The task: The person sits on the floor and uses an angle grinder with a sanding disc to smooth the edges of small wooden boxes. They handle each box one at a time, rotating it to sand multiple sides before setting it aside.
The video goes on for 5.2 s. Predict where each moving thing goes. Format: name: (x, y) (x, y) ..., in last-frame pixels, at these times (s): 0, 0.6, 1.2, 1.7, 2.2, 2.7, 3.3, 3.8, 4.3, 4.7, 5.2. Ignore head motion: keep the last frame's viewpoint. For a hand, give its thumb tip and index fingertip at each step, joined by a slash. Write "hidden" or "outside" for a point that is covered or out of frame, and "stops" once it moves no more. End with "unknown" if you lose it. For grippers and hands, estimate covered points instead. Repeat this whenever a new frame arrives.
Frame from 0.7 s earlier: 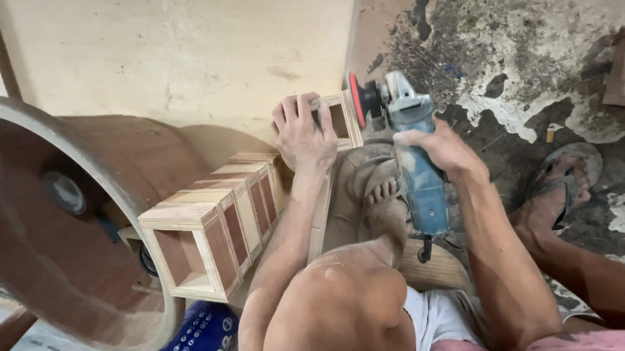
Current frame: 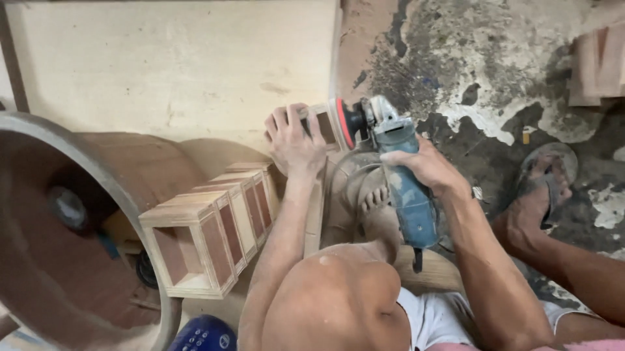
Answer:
blue angle grinder with red sanding disc: (403, 174) (445, 190) (442, 207) (447, 192) (456, 189) (429, 170) (414, 172) (410, 172) (404, 143) (400, 130) (403, 149)
small plywood box: (189, 247) (189, 247) (189, 247) (203, 231) (307, 113) (319, 114) (319, 119) stops
left hand: (314, 114)/(303, 111) (344, 142)/(297, 93) (604, 163)/outside (230, 267)/(147, 233) (348, 116)/(303, 77) (317, 107)/(300, 74) (306, 105)/(292, 104) stops
right hand: (375, 159)/(383, 148) (419, 176)/(430, 173) (422, 190)/(425, 150) (428, 180)/(434, 173) (436, 173)/(487, 155) (402, 157)/(413, 146) (391, 161)/(399, 152) (385, 160)/(392, 149) (378, 132)/(388, 127) (378, 119)/(387, 113) (378, 138)/(387, 130)

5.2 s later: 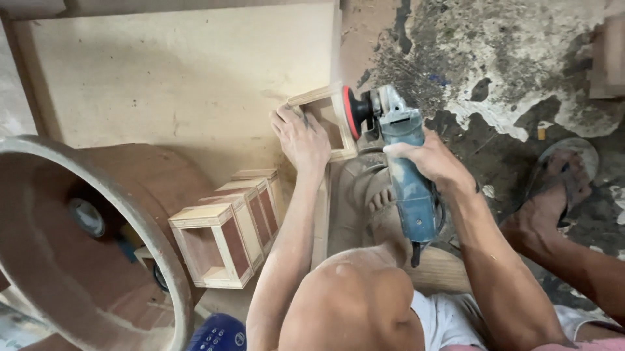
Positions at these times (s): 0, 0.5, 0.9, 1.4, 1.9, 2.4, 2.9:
blue angle grinder with red sanding disc: (406, 161) (418, 198) (414, 194) (410, 171) (409, 141) (436, 190) (423, 189)
left hand: (305, 118)/(293, 111) (308, 115)/(289, 110) (307, 115)/(290, 111) (307, 116)/(291, 109) (308, 117)/(291, 109) (322, 119)/(314, 88) (319, 123)/(313, 108)
right hand: (379, 151)/(389, 139) (395, 184)/(404, 170) (391, 180)/(399, 169) (380, 161)/(390, 150) (382, 127)/(395, 119) (410, 174)/(424, 162) (397, 179)/(407, 164)

